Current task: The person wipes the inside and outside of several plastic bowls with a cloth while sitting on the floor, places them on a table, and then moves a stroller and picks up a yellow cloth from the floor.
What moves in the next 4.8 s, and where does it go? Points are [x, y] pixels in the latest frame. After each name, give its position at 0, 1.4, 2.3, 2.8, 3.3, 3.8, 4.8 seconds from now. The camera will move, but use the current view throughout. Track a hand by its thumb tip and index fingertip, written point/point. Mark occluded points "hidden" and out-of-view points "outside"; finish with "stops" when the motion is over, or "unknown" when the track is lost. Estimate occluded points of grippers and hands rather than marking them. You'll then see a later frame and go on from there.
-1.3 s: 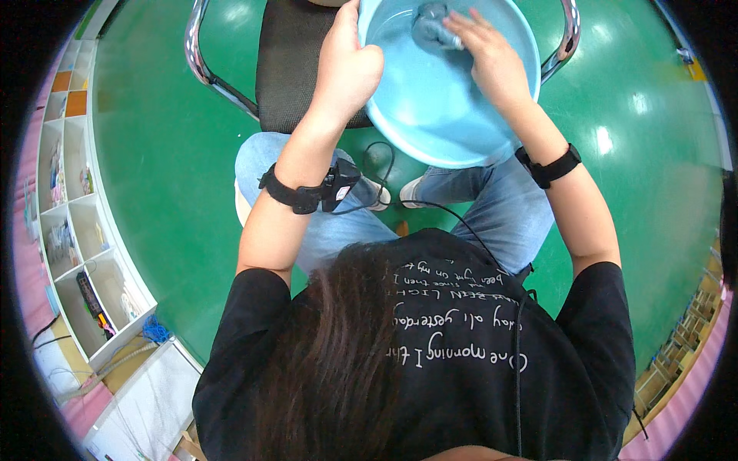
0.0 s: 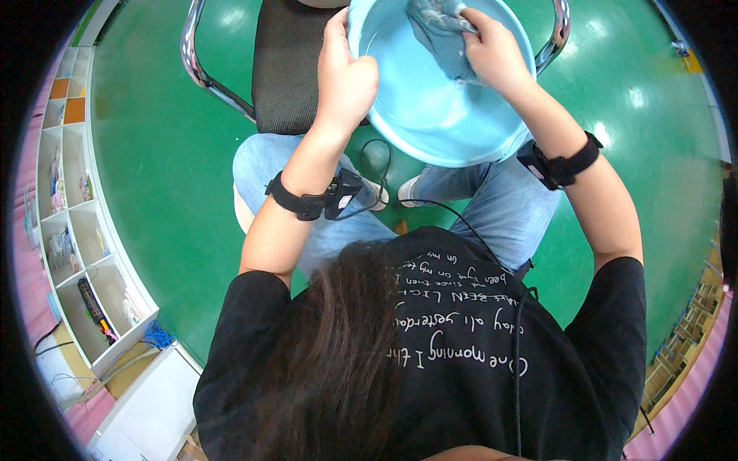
blue-grey cloth: [444, 35] [460, 82] [476, 88] [461, 92] [472, 92] [476, 94] [472, 77]
light blue plastic bowl: [442, 71] [421, 59] [163, 229] [241, 229] [268, 216] [267, 215] [252, 216]
left hand: [367, 59]/[360, 11] [348, 39]/outside [170, 265]/[156, 259] [237, 261]/[233, 264] [263, 244]/[270, 248] [269, 239]/[278, 240] [186, 203]/[182, 196]
right hand: [465, 31]/[458, 11] [500, 87]/[472, 70] [483, 87]/[481, 65] [469, 99]/[477, 83] [482, 101]/[490, 81] [486, 102]/[494, 82] [480, 84]/[484, 69]

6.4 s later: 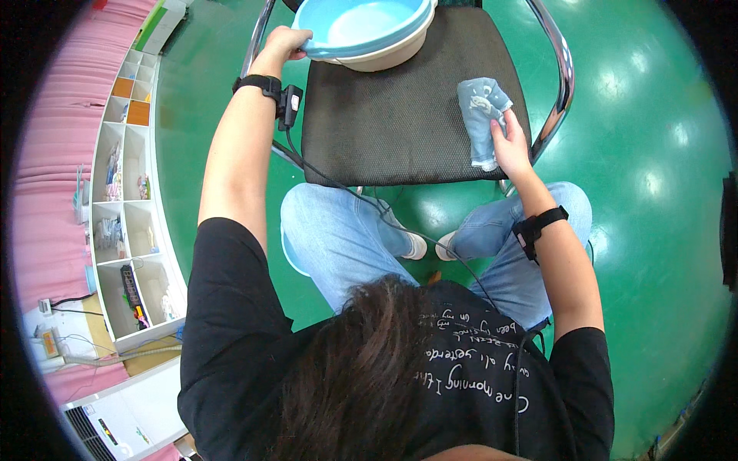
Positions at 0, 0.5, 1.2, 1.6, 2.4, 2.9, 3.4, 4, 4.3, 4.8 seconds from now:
blue-grey cloth: [482, 118] [482, 118] [484, 121] [485, 110] [486, 89] [426, 107] [386, 152] [402, 135] [439, 89] [398, 134]
light blue plastic bowl: [363, 20] [365, 20] [348, 35] [370, 99] [402, 114] [412, 114] [412, 111] [415, 110] [420, 109] [420, 103]
left hand: [311, 34]/[302, 43] [314, 35]/[306, 40] [276, 52]/[263, 42] [291, 93]/[276, 67] [363, 65]/[352, 36] [371, 69]/[369, 37] [359, 69]/[360, 35] [354, 78]/[354, 41] [362, 90]/[362, 48] [363, 92]/[357, 59]
right hand: [491, 120]/[493, 100] [491, 120]/[494, 100] [492, 123]/[494, 105] [489, 110]/[490, 95] [497, 90]/[497, 76] [442, 118]/[430, 106] [399, 155]/[385, 141] [434, 142]/[413, 131] [459, 105]/[444, 89] [419, 144]/[402, 126]

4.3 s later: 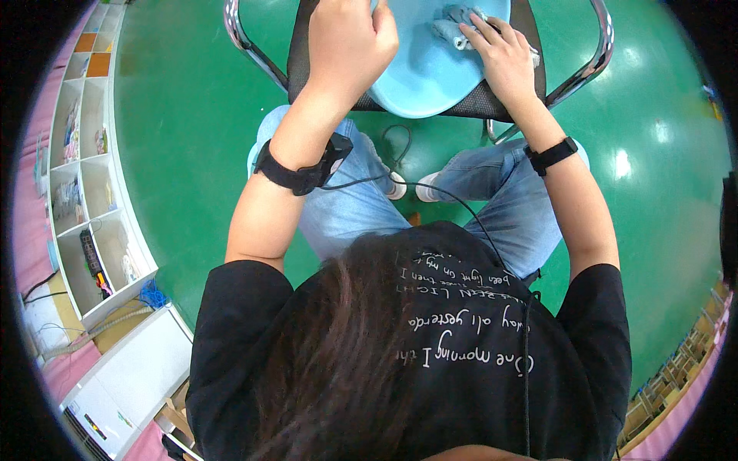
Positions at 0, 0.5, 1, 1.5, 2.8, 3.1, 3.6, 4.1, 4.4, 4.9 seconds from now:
blue-grey cloth: [458, 27] [401, 70] [464, 36] [458, 38] [458, 35] [434, 35] [443, 48] [470, 33] [436, 45] [484, 32]
light blue plastic bowl: [436, 44] [441, 38] [484, 19] [477, 17] [502, 12] [500, 3] [461, 10] [508, 11] [511, 6] [507, 11]
left hand: [376, 6]/outside [376, 10]/outside [402, 30]/outside outside outside outside outside outside outside outside
right hand: [479, 48]/[464, 28] [426, 85]/[407, 61] [484, 61]/[465, 39] [487, 62]/[463, 38] [476, 63]/[463, 36] [443, 38]/[426, 8] [466, 70]/[450, 51] [491, 62]/[478, 33] [447, 43]/[431, 7] [502, 56]/[490, 34]

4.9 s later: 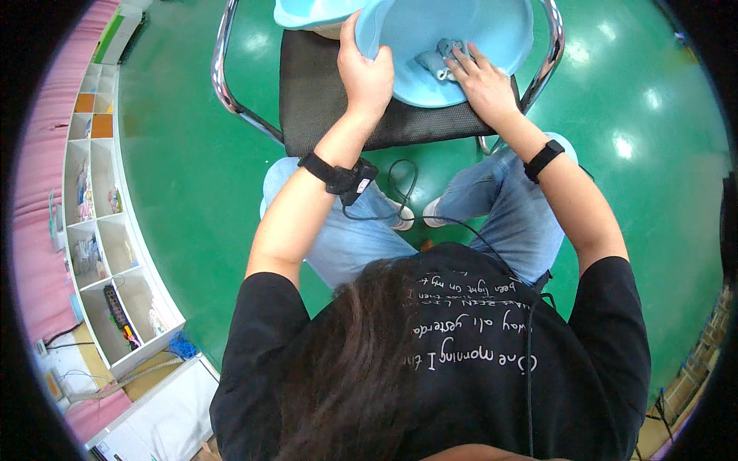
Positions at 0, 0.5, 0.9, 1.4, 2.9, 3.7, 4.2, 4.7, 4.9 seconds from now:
blue-grey cloth: [443, 59] [411, 79] [466, 52] [417, 28] [402, 92] [404, 116] [500, 80] [509, 39] [448, 59]
light blue plastic bowl: [450, 37] [444, 34] [409, 62] [444, 66] [437, 65] [427, 79] [404, 75] [424, 99] [436, 118]
left hand: [384, 43]/[363, 12] [376, 43]/[351, 17] [339, 43]/[310, 13] [383, 48]/[373, 4] [367, 41]/outside [360, 64]/[350, 21] [327, 72]/[314, 38] [364, 93]/[400, 65] [379, 106]/[416, 80]
right hand: [463, 77]/[448, 59] [423, 84]/[411, 60] [473, 54]/[470, 36] [432, 55]/[420, 19] [441, 105]/[402, 84] [430, 130]/[408, 118] [512, 105]/[511, 82] [508, 68]/[505, 49] [482, 92]/[466, 61]

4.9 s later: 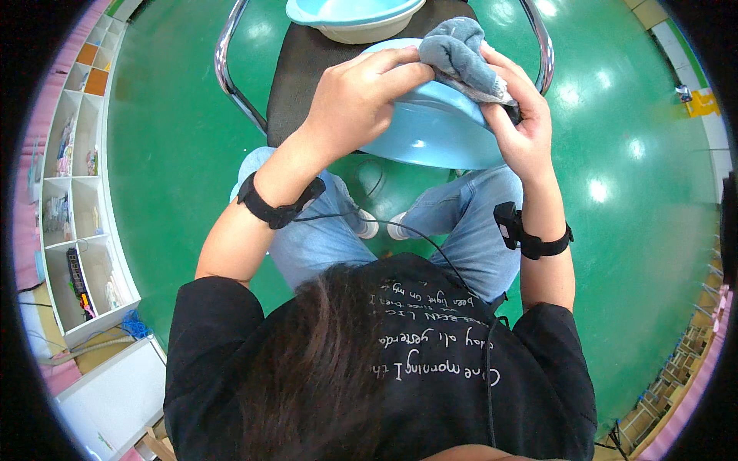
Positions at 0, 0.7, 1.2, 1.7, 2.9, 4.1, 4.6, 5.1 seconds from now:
blue-grey cloth: [461, 58] [475, 134] [474, 125] [472, 129] [467, 125] [472, 103] [469, 98] [473, 102]
light blue plastic bowl: [436, 113] [301, 124] [153, 218] [229, 238] [255, 228] [212, 186] stops
light blue plastic bowl: [355, 8] [355, 8] [355, 8] [355, 8] [355, 8] outside outside [374, 4]
left hand: [379, 91]/[425, 71] [246, 103]/[225, 77] [164, 255]/[160, 255] [243, 262]/[247, 269] [273, 253]/[285, 256] [303, 5]/[283, 11] outside [270, 47]/[260, 28]
right hand: [487, 98]/[479, 63] [466, 137]/[467, 125] [484, 123]/[484, 113] [482, 128]/[483, 118] [478, 123]/[479, 114] [474, 101]/[475, 92] stops

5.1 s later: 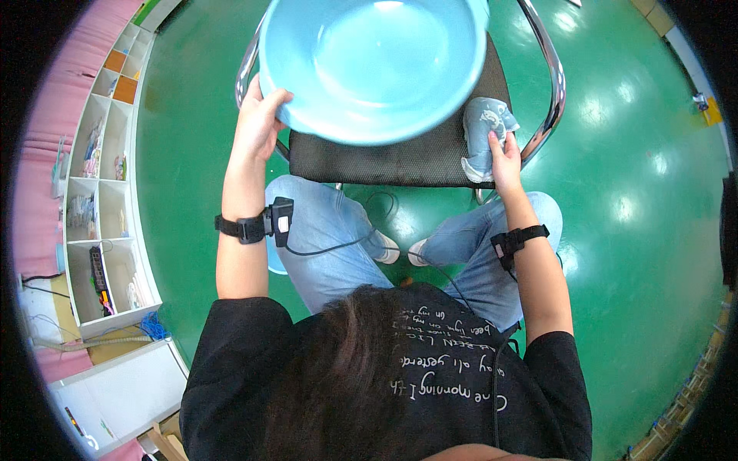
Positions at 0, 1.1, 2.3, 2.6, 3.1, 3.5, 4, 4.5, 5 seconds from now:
blue-grey cloth: [487, 135] [420, 86] [401, 114] [399, 116] [400, 127] [427, 121] [381, 116] [428, 122] [394, 129]
light blue plastic bowl: [372, 58] [401, 95] [402, 90] [413, 86] [413, 92] [434, 87] [426, 81] [422, 89] [425, 89]
left hand: [289, 89]/[279, 68] [352, 88]/[363, 45] [341, 81]/[348, 31] [344, 87]/[345, 42] [342, 92]/[332, 56] [377, 70]/[383, 28] [359, 96]/[349, 60] [360, 87]/[338, 49] [362, 86]/[353, 52]
right hand: [490, 133]/[490, 124] [432, 106]/[435, 89] [420, 126]/[412, 113] [410, 133]/[401, 115] [424, 144]/[407, 126] [442, 137]/[432, 123] [398, 137]/[384, 114] [444, 131]/[432, 123] [406, 140]/[394, 120]

